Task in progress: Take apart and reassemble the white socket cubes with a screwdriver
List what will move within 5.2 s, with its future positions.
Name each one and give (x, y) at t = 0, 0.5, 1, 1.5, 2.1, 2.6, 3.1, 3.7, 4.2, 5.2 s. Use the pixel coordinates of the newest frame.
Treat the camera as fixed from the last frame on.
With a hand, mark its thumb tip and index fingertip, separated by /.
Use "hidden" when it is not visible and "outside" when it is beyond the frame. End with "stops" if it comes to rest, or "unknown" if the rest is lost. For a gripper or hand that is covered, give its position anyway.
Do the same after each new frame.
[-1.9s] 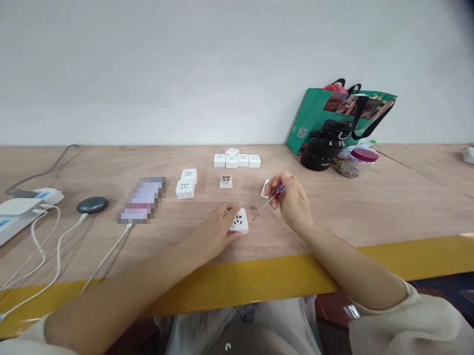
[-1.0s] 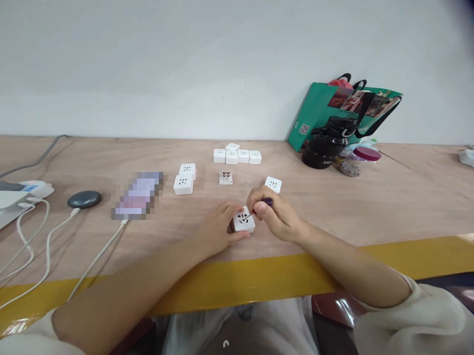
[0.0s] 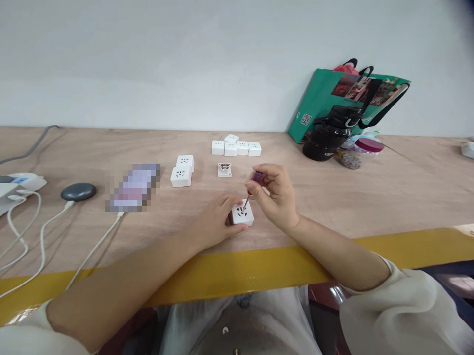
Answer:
screwdriver with purple and red handle: (253, 186) (251, 187) (251, 187) (253, 184) (251, 186) (253, 185) (254, 184) (252, 185) (255, 184) (261, 182)
right hand: (247, 185)/(251, 167) (248, 186)/(245, 174) (260, 179)/(249, 164) (251, 184)/(249, 169) (255, 185)/(252, 157) (249, 188)/(249, 164) (249, 188)/(250, 164) (253, 188)/(250, 166) (250, 185)/(252, 161) (261, 180)/(262, 153)

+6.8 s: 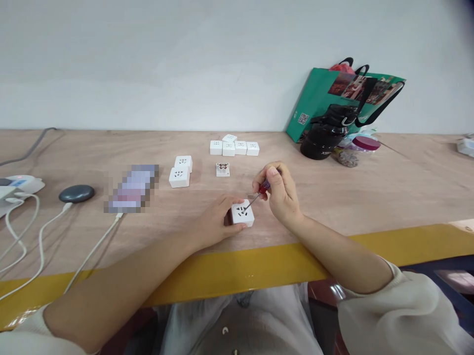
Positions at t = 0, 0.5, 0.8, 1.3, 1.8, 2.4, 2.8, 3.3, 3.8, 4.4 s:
white socket cube cover: (242, 214) (242, 214) (243, 214) (242, 215) (242, 215) (243, 215) (243, 215) (242, 212) (240, 206) (235, 200)
left hand: (244, 226)/(244, 204) (244, 226)/(244, 204) (244, 226)/(245, 204) (244, 227)/(245, 204) (244, 227)/(245, 204) (244, 227)/(245, 204) (244, 227)/(245, 204) (244, 223)/(244, 203) (243, 214)/(241, 199) (234, 196)/(237, 194)
right hand: (271, 168)/(266, 179) (261, 182)/(253, 176) (258, 186)/(248, 167) (254, 183)/(259, 162) (250, 185)/(251, 173) (259, 182)/(251, 164) (253, 187)/(248, 168) (264, 188)/(255, 159) (245, 208)/(239, 195) (240, 207)/(229, 193)

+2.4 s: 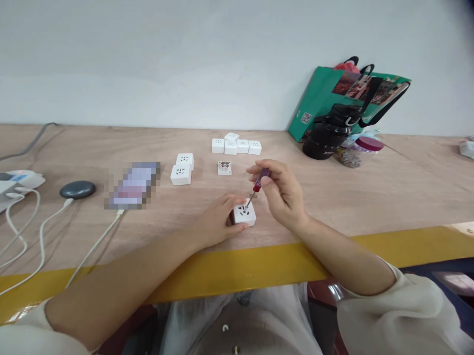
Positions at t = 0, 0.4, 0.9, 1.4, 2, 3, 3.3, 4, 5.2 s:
screwdriver with purple and red handle: (257, 187) (258, 184) (261, 187) hidden hidden (306, 185) (307, 184) (300, 163) (307, 173)
white socket cube cover: (244, 214) (245, 214) (244, 211) (242, 205) (237, 199) (279, 178) (281, 175) (284, 172) (286, 169)
socket base with metal contacts: hidden hidden hidden (241, 219) (241, 219) (230, 195) (229, 194) stops
left hand: (245, 226)/(247, 202) (246, 226)/(247, 202) (246, 222)/(246, 202) (244, 213)/(243, 197) (236, 195)/(239, 193) (232, 201)/(234, 188) (230, 200)/(231, 186) (227, 199)/(231, 185) (226, 197)/(229, 185)
right hand: (262, 180)/(255, 163) (256, 185)/(252, 166) (267, 187)/(259, 158) (247, 206)/(241, 193) (242, 206)/(231, 191) (277, 169)/(282, 177) (278, 168)/(284, 175) (282, 163)/(286, 168) (292, 169)/(293, 167)

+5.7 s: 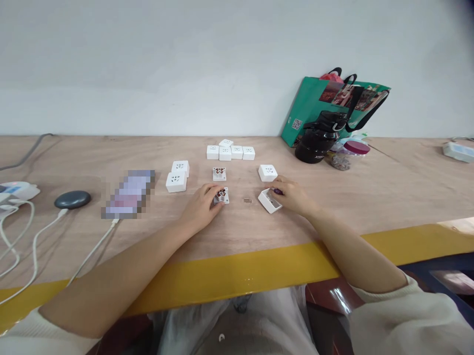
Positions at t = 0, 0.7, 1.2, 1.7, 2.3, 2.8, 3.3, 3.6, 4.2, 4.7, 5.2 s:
screwdriver with purple and red handle: (279, 192) (306, 194) (307, 190) (292, 183) (259, 200) (255, 204) (246, 201) (245, 198) stops
white socket cube cover: (270, 201) (266, 186) (270, 179) stops
white socket cube cover: (176, 181) (176, 181) (177, 181) (179, 190) (237, 222) stops
left hand: (221, 202)/(226, 190) (220, 193)/(217, 176) (183, 200)/(183, 188) (180, 202)/(181, 193) (239, 237)/(242, 209) (239, 236)/(242, 211) (241, 235)/(246, 217) stops
right hand: (273, 192)/(265, 191) (272, 196)/(269, 195) (279, 187)/(267, 182) (286, 174)/(278, 179) (267, 174)/(261, 194) (267, 181)/(249, 192) (251, 179)/(250, 190) (254, 180)/(241, 175) (242, 192)/(234, 181) (243, 194)/(238, 187) (237, 195)/(243, 181)

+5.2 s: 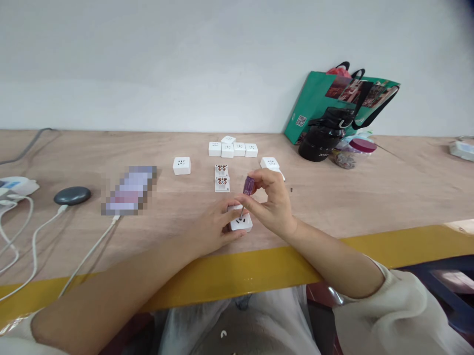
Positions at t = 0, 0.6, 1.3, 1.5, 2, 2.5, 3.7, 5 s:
right hand: (241, 193)/(247, 178) (246, 190)/(246, 173) (243, 191)/(244, 166) (247, 192)/(241, 174) (248, 190)/(243, 162) (244, 193)/(241, 176) (250, 193)/(247, 171) (244, 193)/(243, 174)

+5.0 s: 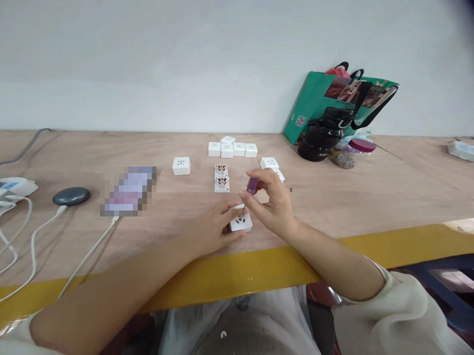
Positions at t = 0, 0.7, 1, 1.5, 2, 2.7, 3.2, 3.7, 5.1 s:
screwdriver with purple and red handle: (250, 192) (251, 192) (248, 191) (249, 192) (249, 190) (264, 199) (263, 193) (299, 176) (290, 161)
white socket cube cover: (241, 220) (241, 220) (241, 220) (241, 220) (240, 218) (234, 207) (248, 191) (284, 186) (279, 154)
socket base with metal contacts: hidden hidden hidden hidden hidden (238, 225) (239, 220) (235, 216) (225, 202)
left hand: (243, 232)/(249, 212) (244, 233)/(250, 212) (243, 235)/(248, 212) (243, 232)/(248, 212) (243, 231)/(248, 210) (237, 212)/(239, 198) (241, 218)/(235, 192) (236, 223)/(242, 207) (227, 210)/(231, 196)
right hand: (244, 193)/(243, 174) (253, 191)/(247, 165) (249, 191)/(247, 167) (255, 188)/(247, 164) (249, 194)/(250, 174) (245, 210)/(241, 192) (258, 191)/(247, 186) (281, 180)/(292, 187) (284, 162)/(286, 152)

